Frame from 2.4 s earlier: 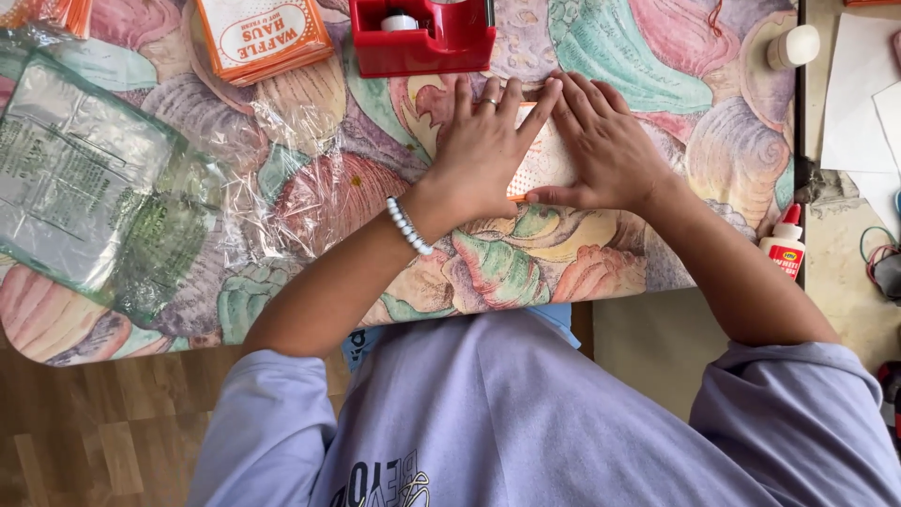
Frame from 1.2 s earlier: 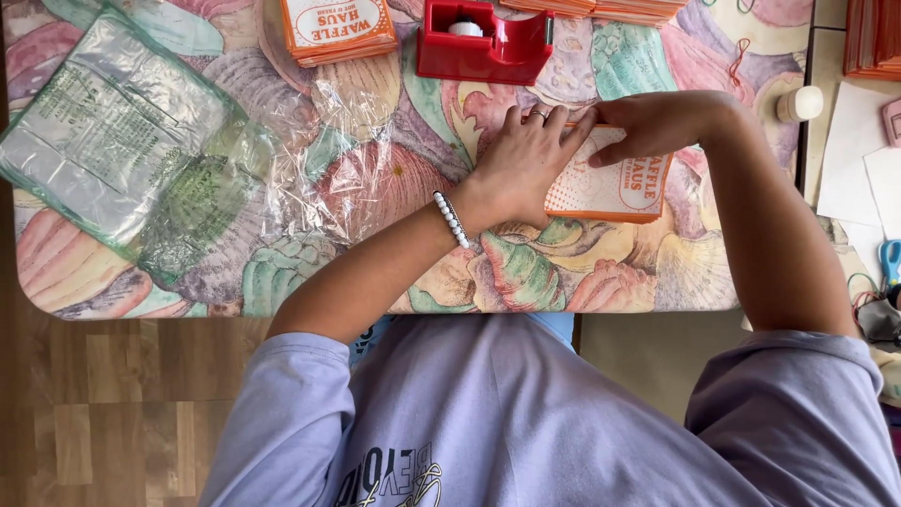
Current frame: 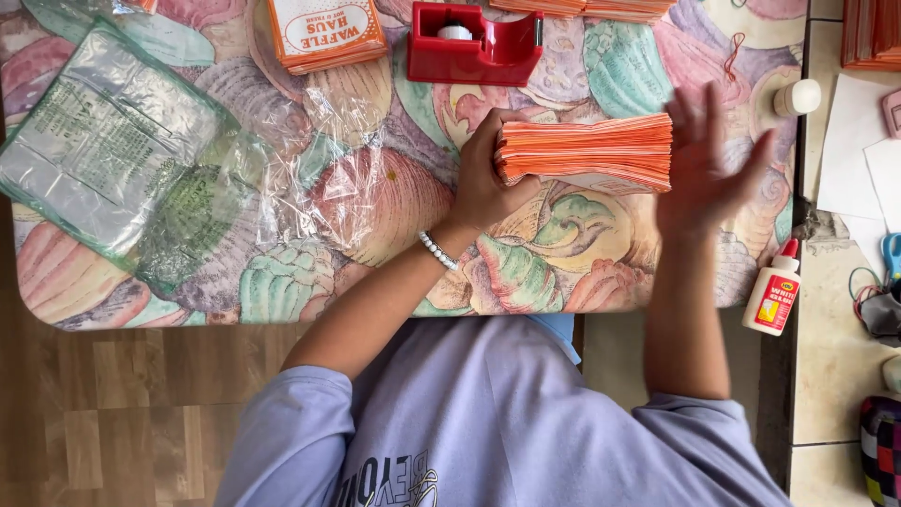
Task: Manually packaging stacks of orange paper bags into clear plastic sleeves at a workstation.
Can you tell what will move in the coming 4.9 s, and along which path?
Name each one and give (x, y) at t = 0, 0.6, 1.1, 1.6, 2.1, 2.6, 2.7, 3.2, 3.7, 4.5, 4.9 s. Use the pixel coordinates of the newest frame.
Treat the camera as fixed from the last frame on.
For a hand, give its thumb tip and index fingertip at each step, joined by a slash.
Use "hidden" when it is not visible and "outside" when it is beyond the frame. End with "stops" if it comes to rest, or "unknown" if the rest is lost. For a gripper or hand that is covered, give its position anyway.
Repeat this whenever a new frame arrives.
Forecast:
stack of orange paper bags: (586, 151) (581, 149) (566, 143) (583, 143) (587, 140) (574, 138) (560, 141) (569, 227) (506, 242) (483, 229) (498, 231)
clear plastic sleeve: (321, 169) (321, 169) (321, 169) (321, 169) (321, 169) (321, 169) (321, 169) (397, 205) (434, 197) (467, 173) (475, 181)
left hand: (541, 173)/(528, 132) (541, 168)/(528, 139) (535, 169)/(525, 138) (534, 162)/(539, 111) (538, 164)/(532, 140) (529, 170)/(520, 127) (515, 176)/(482, 114) (383, 187)/(394, 196) (431, 242)/(454, 226) (403, 263)/(355, 225) (397, 217)/(402, 217)
right hand: (773, 143)/(705, 81) (595, 206)/(626, 76) (589, 170)/(573, 86) (612, 173)/(609, 99) (705, 203)/(766, 49) (563, 169)/(580, 136) (570, 161)/(579, 135) (582, 208)/(552, 190) (510, 225)/(461, 135) (513, 228)/(516, 184) (519, 221)/(520, 179)

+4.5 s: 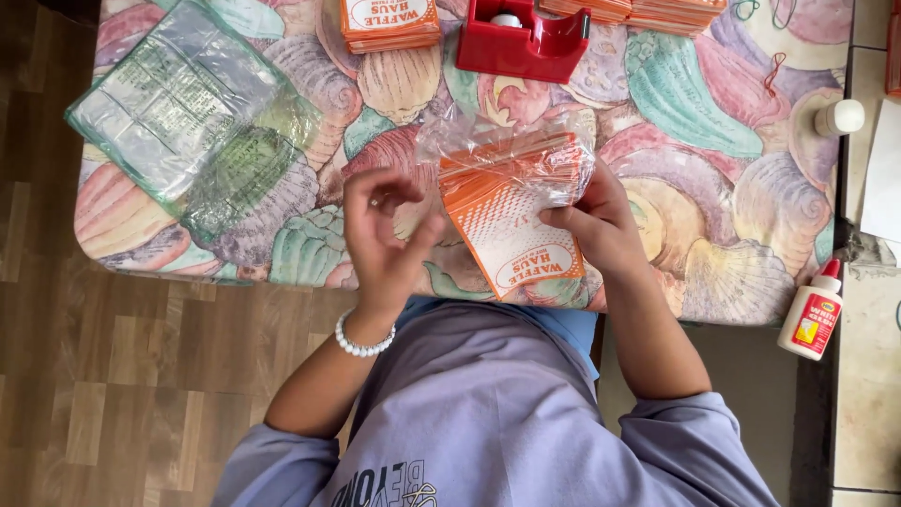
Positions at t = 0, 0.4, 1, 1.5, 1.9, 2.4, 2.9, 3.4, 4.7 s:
stack of orange paper bags: (515, 211) (529, 217) (546, 223) (564, 198) (565, 199) (568, 211) (569, 208) (567, 205) (527, 145)
clear plastic sleeve: (507, 152) (516, 152) (536, 201) (561, 180) (551, 166) (553, 183) (571, 192) (568, 203) (526, 147)
left hand: (442, 213)/(400, 173) (440, 171)/(445, 170) (429, 289)/(444, 122) (515, 228)/(484, 125) (523, 231)/(483, 114) (522, 239)/(511, 163) (497, 227)/(498, 210) (496, 222)/(489, 210) (481, 154)/(468, 148)
right hand: (546, 213)/(553, 169) (551, 209)/(556, 167) (563, 248)/(574, 214) (567, 234)/(573, 208) (564, 237)/(578, 196) (617, 226)/(645, 173) (586, 245)/(603, 211) (562, 246)/(595, 157) (516, 240)/(535, 210)

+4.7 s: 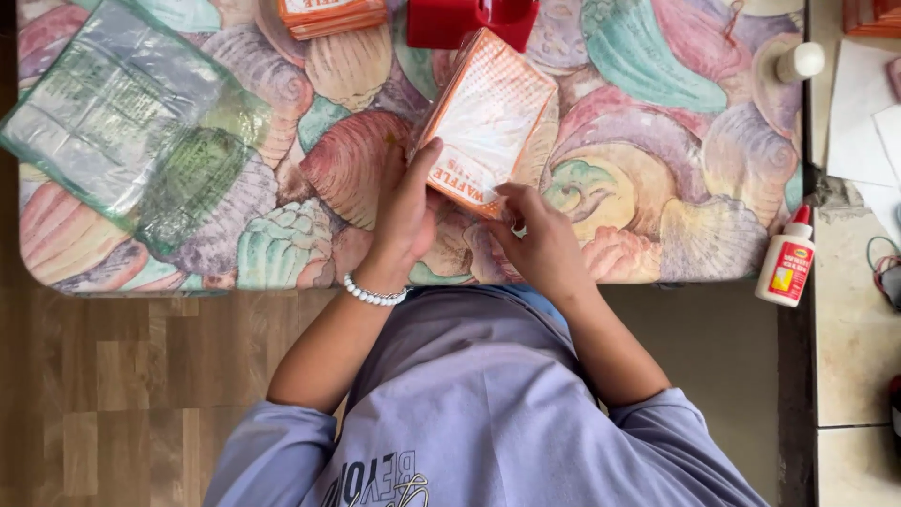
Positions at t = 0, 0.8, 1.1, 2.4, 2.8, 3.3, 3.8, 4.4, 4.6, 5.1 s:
stack of orange paper bags: (486, 124) (478, 144) (469, 135) (472, 171) (494, 209) (551, 166) (553, 198) (542, 204) (549, 188) (539, 131)
clear plastic sleeve: (486, 127) (478, 150) (468, 143) (478, 188) (499, 221) (553, 152) (559, 195) (565, 198) (567, 176) (551, 117)
left hand: (441, 138)/(429, 133) (418, 210)/(426, 173) (418, 194)/(429, 196) (463, 308)/(431, 266) (441, 279)/(452, 275) (440, 85)/(466, 92) (457, 207)/(485, 133) (496, 281)/(506, 130) (525, 163)/(521, 135) (493, 53)/(489, 29)
right hand: (488, 223)/(502, 190) (508, 225)/(506, 222) (482, 218)/(494, 219) (562, 255)/(552, 250) (611, 254)/(601, 255) (681, 58)/(686, 70) (620, 172)/(597, 169) (601, 196)/(646, 122) (630, 141)/(644, 125) unknown

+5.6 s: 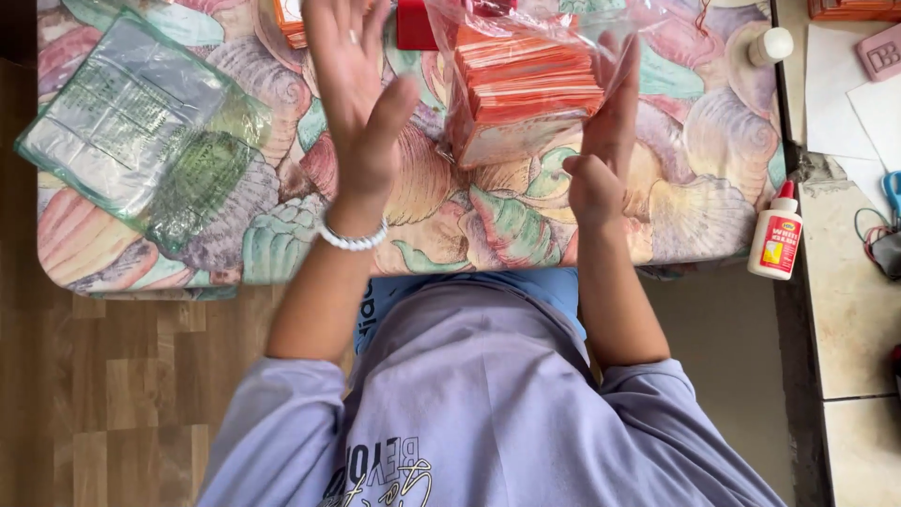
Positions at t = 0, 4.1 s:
stack of orange paper bags: (524, 96) (476, 110)
clear plastic sleeve: (528, 77) (474, 110)
right hand: (570, 165)/(638, 47) (450, 204)/(449, 199)

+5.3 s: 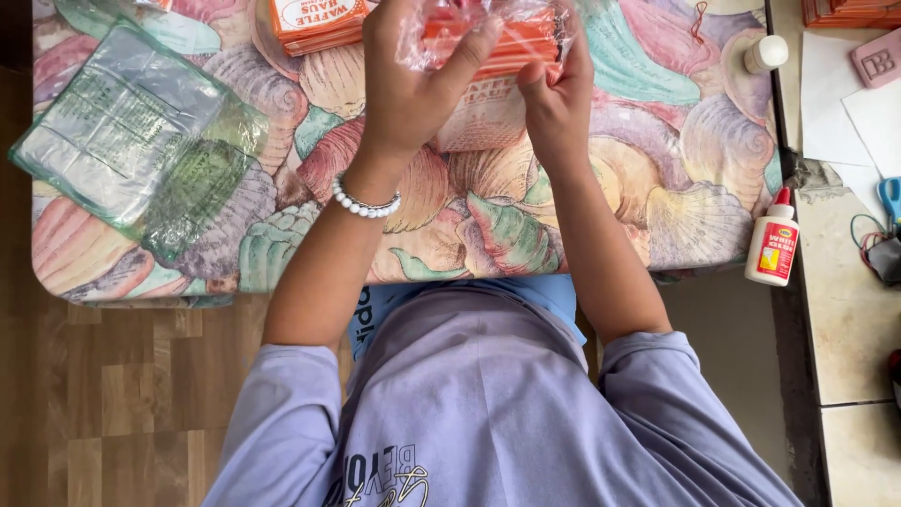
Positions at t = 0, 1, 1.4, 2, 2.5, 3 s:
stack of orange paper bags: (490, 73) (472, 50) (467, 75) (394, 157) (358, 173) (383, 190)
clear plastic sleeve: (489, 59) (477, 35) (469, 47) (378, 164) (327, 177) (368, 198)
left hand: (494, 15)/(470, 0) outside outside (281, 141)/(299, 132) (231, 178)/(161, 149) (340, 229)/(325, 197)
right hand: (531, 65)/outside outside outside (339, 252)/(337, 246) (404, 231)/(355, 115) (420, 227)/(353, 141)

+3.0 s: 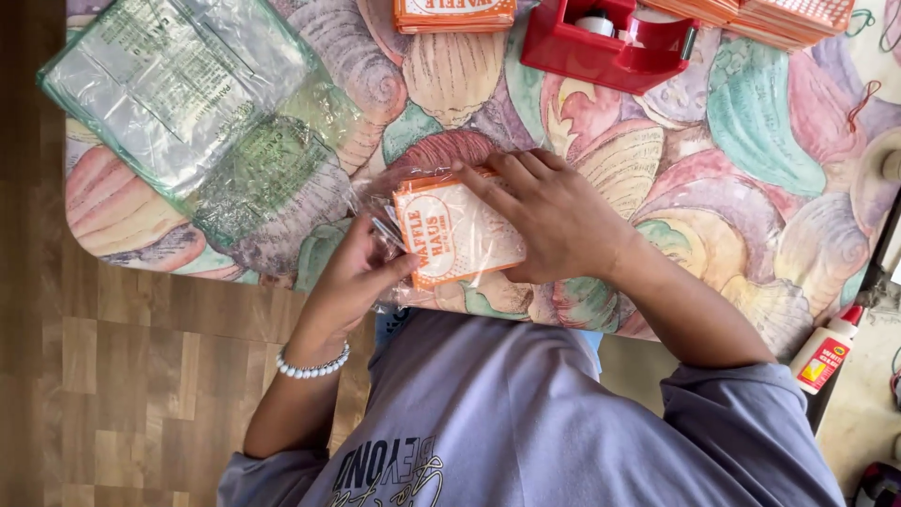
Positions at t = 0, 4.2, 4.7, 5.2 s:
stack of orange paper bags: (472, 225) outside stops
clear plastic sleeve: (453, 230) outside stops
stack of orange paper bags: hidden hidden outside (583, 166)
left hand: (418, 258)/(404, 210) (440, 167)/(434, 145) (584, 162)/(618, 173) (565, 195)/(567, 145)

